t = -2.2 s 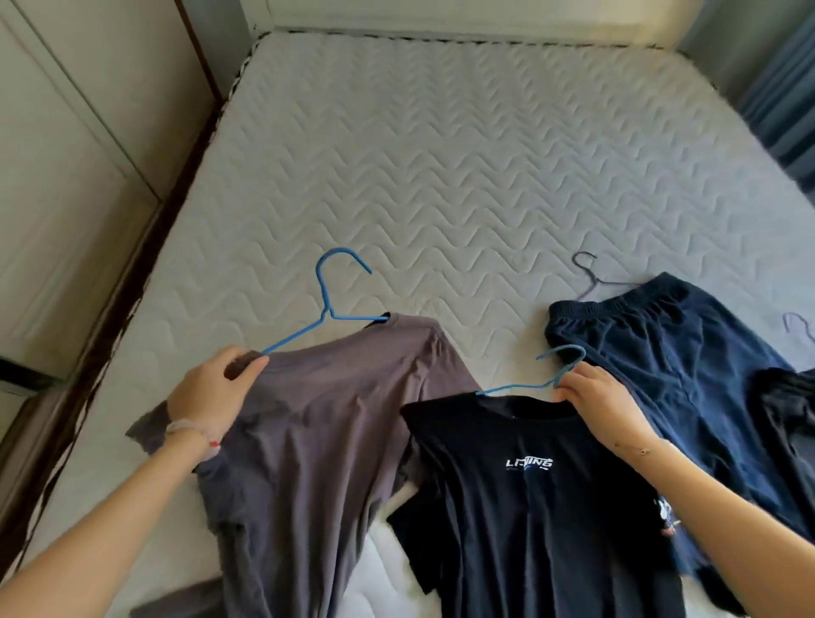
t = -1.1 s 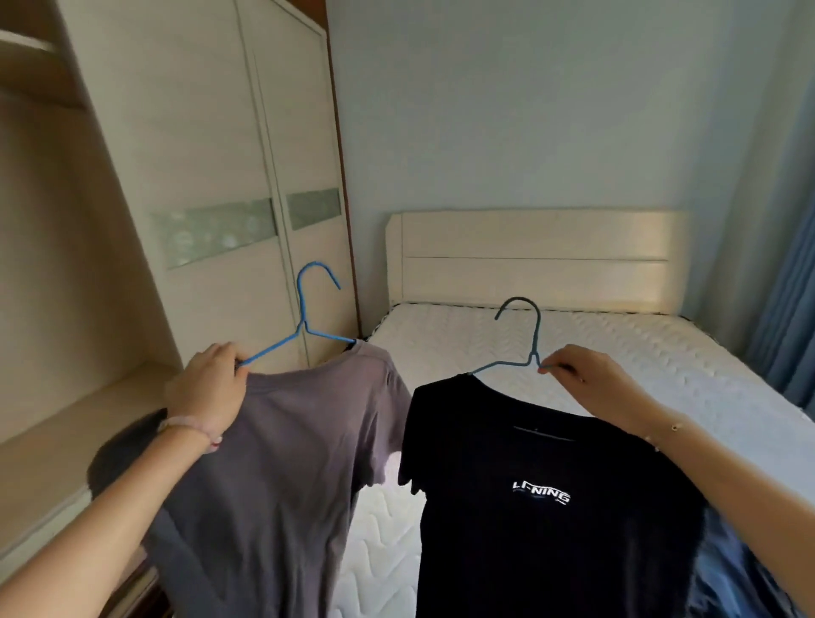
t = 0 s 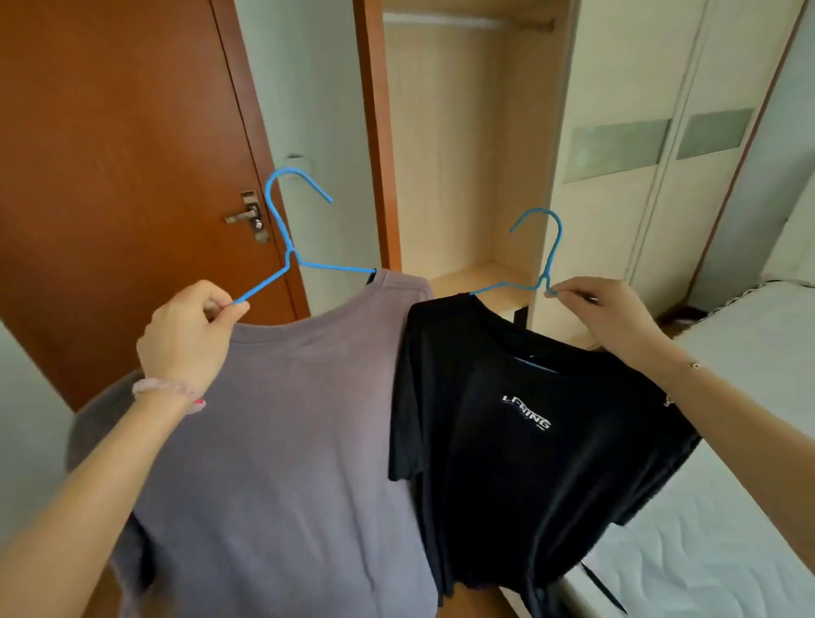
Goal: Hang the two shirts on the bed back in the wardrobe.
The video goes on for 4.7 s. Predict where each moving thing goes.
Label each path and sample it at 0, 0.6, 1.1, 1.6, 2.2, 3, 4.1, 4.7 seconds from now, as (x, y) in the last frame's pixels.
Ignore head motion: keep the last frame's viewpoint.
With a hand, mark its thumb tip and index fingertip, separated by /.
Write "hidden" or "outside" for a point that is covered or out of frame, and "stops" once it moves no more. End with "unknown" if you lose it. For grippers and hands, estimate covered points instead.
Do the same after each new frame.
gray-purple T-shirt on blue hanger: (287, 478) (265, 439) (374, 340) (436, 277) (457, 227) (443, 139) (454, 157) (455, 151)
black Li-Ning T-shirt on blue hanger: (535, 452) (481, 410) (505, 324) (524, 261) (522, 211) (510, 140) (502, 146) (497, 142)
left hand: (242, 296)/(231, 304) (274, 330)/(266, 332) (364, 249)/(360, 254) (427, 201)/(424, 204) (453, 161)/(457, 162) (464, 51)/(470, 54) (466, 65)/(473, 66) (478, 80)/(483, 74)
right hand: (558, 292)/(542, 294) (487, 283)/(477, 282) (508, 225)/(504, 226) (525, 176)/(520, 175) (518, 128)/(515, 127) (514, 44)/(508, 46) (501, 50)/(497, 48) (518, 75)/(515, 77)

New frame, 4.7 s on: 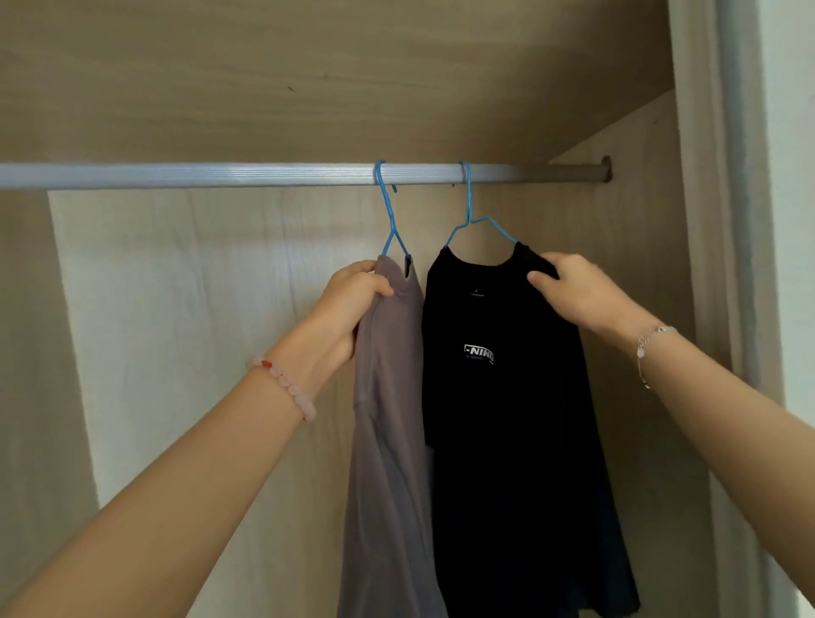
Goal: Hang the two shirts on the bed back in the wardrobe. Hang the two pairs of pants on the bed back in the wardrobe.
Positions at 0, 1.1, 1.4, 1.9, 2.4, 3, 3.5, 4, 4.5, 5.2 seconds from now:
gray-purple T-shirt on blue hanger: (388, 452) (475, 492) (454, 462) (454, 462) (454, 462) (454, 462) hidden hidden hidden hidden
black Li-Ning T-shirt on blue hanger: (509, 427) (519, 408) outside outside outside outside hidden hidden hidden hidden
left hand: (390, 298)/(408, 278) (485, 316)/(444, 281) (506, 488)/(447, 410) outside unknown
right hand: (531, 272)/(522, 275) (525, 319)/(523, 317) (536, 458)/(546, 400) outside unknown

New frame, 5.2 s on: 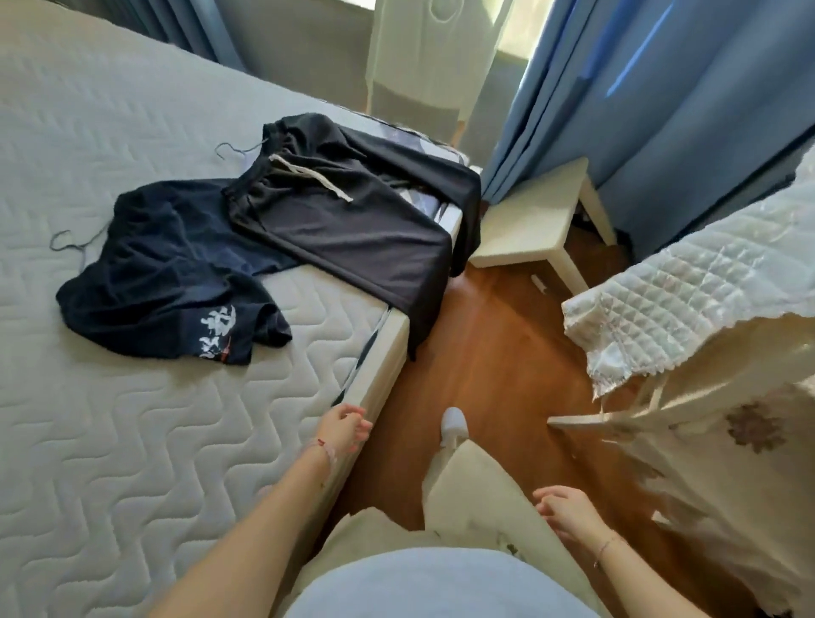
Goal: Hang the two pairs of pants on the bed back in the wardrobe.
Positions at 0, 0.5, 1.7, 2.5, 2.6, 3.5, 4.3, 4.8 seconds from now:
navy shorts on purple hanger: (172, 274) (172, 274) (172, 274) (195, 296) (191, 290) (114, 101) (144, 549) outside
black drawstring pants on purple hanger: (363, 217) (363, 217) (363, 217) (315, 200) (316, 199) outside outside (244, 311)
left hand: (357, 425)/(367, 420) (341, 401)/(348, 392) (143, 239)/(137, 240) (87, 274)/(92, 282) (83, 266)/(90, 276) outside unknown
right hand: (549, 507)/(535, 507) (458, 263)/(450, 270) (252, 146)/(250, 144) (254, 162)/(257, 161) (256, 158)/(258, 159) outside outside unknown

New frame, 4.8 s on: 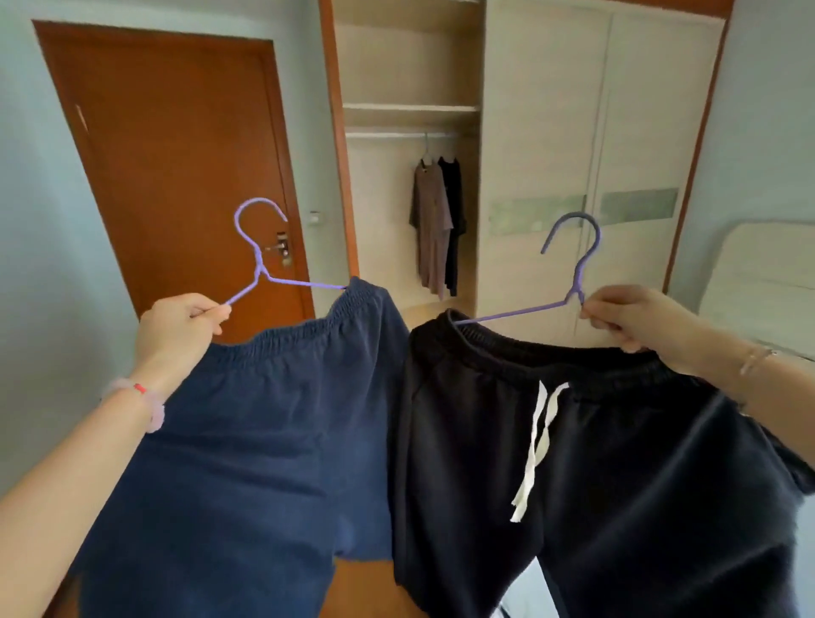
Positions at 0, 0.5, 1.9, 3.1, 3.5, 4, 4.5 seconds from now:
navy shorts on purple hanger: (255, 459) (155, 441) (304, 280) (379, 230) (387, 230) (386, 211) (388, 198)
black drawstring pants on purple hanger: (586, 478) (387, 408) (351, 269) (401, 222) (420, 226) (429, 214) (424, 204)
left hand: (226, 299)/(230, 314) (144, 346)/(143, 357) (319, 256)/(312, 262) (386, 217)/(389, 218) (385, 214)/(389, 214) (383, 180)/(387, 182) (385, 157)/(387, 159)
right hand: (588, 306)/(580, 322) (399, 296)/(386, 301) (391, 245)/(391, 246) (423, 207)/(421, 209) (424, 204)/(420, 205) (426, 190)/(420, 189) (423, 179)/(419, 179)

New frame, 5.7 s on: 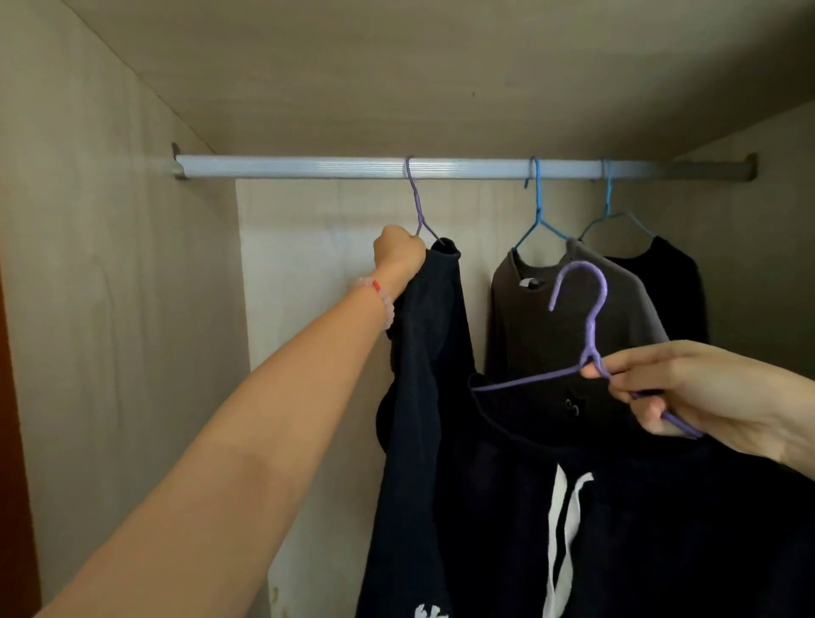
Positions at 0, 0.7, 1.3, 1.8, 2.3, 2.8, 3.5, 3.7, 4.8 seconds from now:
navy shorts on purple hanger: (420, 427) (455, 416) (322, 407) (292, 398) (307, 424) (271, 436) (316, 440) (331, 450) (287, 413)
black drawstring pants on purple hanger: (611, 535) (703, 550) (523, 392) (461, 383) (485, 411) (482, 434) (462, 440) (463, 445) (467, 470)
left hand: (408, 243)/(419, 254) (442, 238)/(438, 244) (300, 241)/(306, 254) (287, 243)/(294, 248) (278, 244)/(284, 250) (263, 241)/(266, 254) (298, 262)/(277, 244) (307, 274)/(296, 256) (527, 456)/(528, 416)
right hand: (608, 387)/(575, 384) (714, 408)/(674, 404) (499, 212)/(484, 203) (437, 224)/(429, 225) (457, 230)/(457, 236) (477, 239)/(472, 227) (486, 269)/(477, 237) (500, 284)/(491, 243) (678, 441)/(644, 423)

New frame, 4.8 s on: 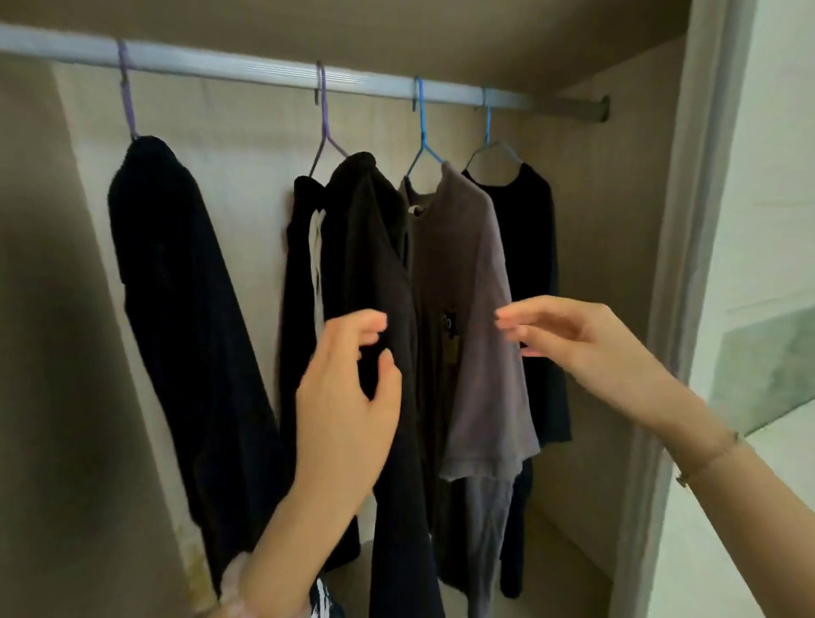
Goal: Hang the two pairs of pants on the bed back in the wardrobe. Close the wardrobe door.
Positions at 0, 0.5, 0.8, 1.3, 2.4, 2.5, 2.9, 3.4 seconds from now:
cream sliding wardrobe door with glass strip: (758, 325) (758, 325) (796, 328) (740, 336) (421, 358) (373, 369) (224, 418) (162, 440)
left hand: (390, 352)/(392, 317) (707, 454)/(633, 394) (705, 441)/(662, 426) (688, 452)/(645, 439) outside/(263, 571) outside/(175, 604) outside outside
right hand: (513, 329)/(489, 317) (716, 343)/(724, 296) (718, 355)/(724, 305) (706, 365)/(716, 313) (359, 494)/(349, 418) (302, 517)/(293, 432) (138, 587)/(103, 503) outside

